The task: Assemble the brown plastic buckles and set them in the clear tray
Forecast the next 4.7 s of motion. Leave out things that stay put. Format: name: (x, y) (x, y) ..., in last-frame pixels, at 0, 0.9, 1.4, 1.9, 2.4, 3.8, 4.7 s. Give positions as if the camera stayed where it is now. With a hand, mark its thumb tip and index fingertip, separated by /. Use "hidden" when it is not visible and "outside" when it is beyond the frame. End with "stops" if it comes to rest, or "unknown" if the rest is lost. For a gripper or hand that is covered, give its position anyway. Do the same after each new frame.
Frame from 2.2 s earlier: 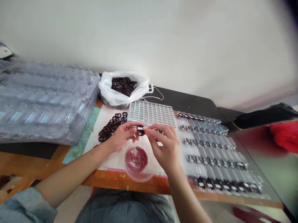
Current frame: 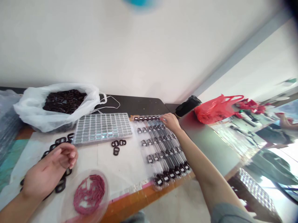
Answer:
brown plastic buckle: (115, 144) (115, 144) (114, 145) (112, 145) (84, 149) (57, 145) (66, 151)
left hand: (65, 148)/(70, 149) (46, 150)/(51, 152) (33, 149)/(37, 154) (42, 153)/(49, 156) (66, 154)/(75, 149) (45, 149)/(67, 141) (54, 155)/(74, 144)
right hand: (161, 119)/(160, 119) (134, 126)/(130, 125) (103, 150)/(100, 152) (111, 147)/(115, 147) (86, 156)/(90, 156) (76, 122)/(77, 122) (72, 145)/(68, 149)

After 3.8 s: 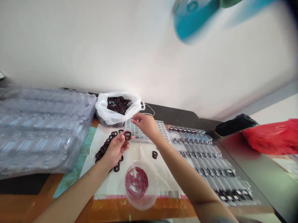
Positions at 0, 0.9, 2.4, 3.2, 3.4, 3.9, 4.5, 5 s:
brown plastic buckle: (128, 135) (132, 141) (132, 140) (138, 150) stops
left hand: (125, 136)/(129, 134) (130, 142)/(134, 138) (130, 140)/(133, 136) (136, 151)/(138, 144) (137, 151)/(138, 144) (136, 150)/(139, 143) stops
right hand: (131, 122)/(131, 122) (136, 138)/(132, 140) (140, 172)/(136, 176) (143, 146)/(142, 145) (145, 145)/(144, 146) (142, 146)/(143, 148) stops

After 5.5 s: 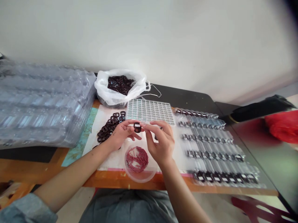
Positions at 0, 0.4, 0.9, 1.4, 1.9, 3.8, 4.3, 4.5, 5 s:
brown plastic buckle: (137, 128) (137, 127) (136, 126) (136, 126) (135, 125) (214, 116) (214, 116) (212, 115) (209, 115)
right hand: (148, 129)/(141, 127) (147, 129)/(140, 128) (148, 130)/(140, 124) (145, 131)/(138, 125) (144, 131)/(139, 126) (217, 118)/(214, 118) (219, 117)/(214, 117) (217, 117)/(211, 117) (219, 113)/(212, 111)

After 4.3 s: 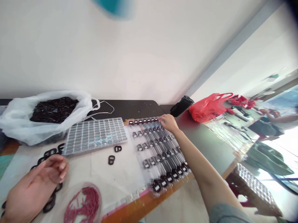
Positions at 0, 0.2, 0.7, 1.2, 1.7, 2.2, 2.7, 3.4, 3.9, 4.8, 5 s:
brown plastic buckle: hidden hidden hidden (52, 175) (57, 177) (57, 178) (49, 168) (48, 169) (53, 171) (50, 175) (48, 173)
right hand: (161, 120)/(158, 120) (159, 121)/(156, 121) (156, 118)/(153, 117) (77, 171)/(73, 173) (66, 175)/(68, 174) (68, 166)/(70, 166) (93, 153)/(92, 154) (120, 120)/(119, 120) (85, 145)/(84, 146) (59, 163)/(56, 167) (60, 163)/(53, 165)

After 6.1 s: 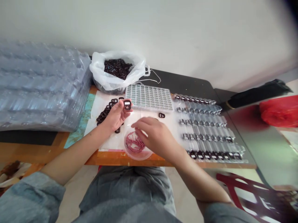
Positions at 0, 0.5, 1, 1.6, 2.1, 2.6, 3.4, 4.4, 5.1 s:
brown plastic buckle: (127, 105) (128, 105) (129, 106) (131, 109) (135, 113) (135, 114) (135, 114) (134, 112) (164, 105)
left hand: (124, 96)/(128, 101) (123, 96)/(128, 101) (124, 97)/(129, 102) (126, 103)/(133, 105) (132, 108)/(138, 110) (132, 108)/(138, 110) (132, 108)/(138, 110) (130, 107)/(136, 109) (130, 100)/(137, 105)
right hand: (138, 128)/(131, 127) (134, 140)/(132, 141) (136, 140)/(133, 141) (139, 131)/(133, 130) (143, 112)/(139, 113) (141, 112)/(139, 114) (142, 112)/(139, 112) (143, 115)/(136, 111) (172, 112)/(167, 112)

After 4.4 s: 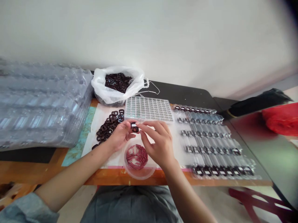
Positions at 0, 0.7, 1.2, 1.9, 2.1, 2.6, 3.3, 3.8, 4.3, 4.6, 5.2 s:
brown plastic buckle: (135, 127) (164, 120) (222, 111) (217, 112) stops
brown plastic buckle: hidden hidden hidden hidden hidden hidden (120, 133) (126, 121) (128, 115) (130, 118) (133, 120)
left hand: (130, 122)/(137, 123) (130, 116)/(137, 120) (127, 116)/(133, 117) (126, 116)/(132, 116) (123, 117)/(131, 118) (120, 115)/(126, 117) (104, 109)/(107, 113) (126, 112)/(129, 114) (127, 116)/(130, 112) (128, 117)/(132, 115) (130, 119)/(135, 118)
right hand: (143, 131)/(136, 127) (173, 127)/(168, 127) (227, 115)/(223, 115) (220, 115)/(216, 115) (225, 117)/(217, 115) (221, 111)/(215, 105) (121, 136)/(119, 135) (131, 120)/(124, 119) (160, 98)/(157, 99) (166, 100)/(163, 101) (143, 114)/(141, 114)

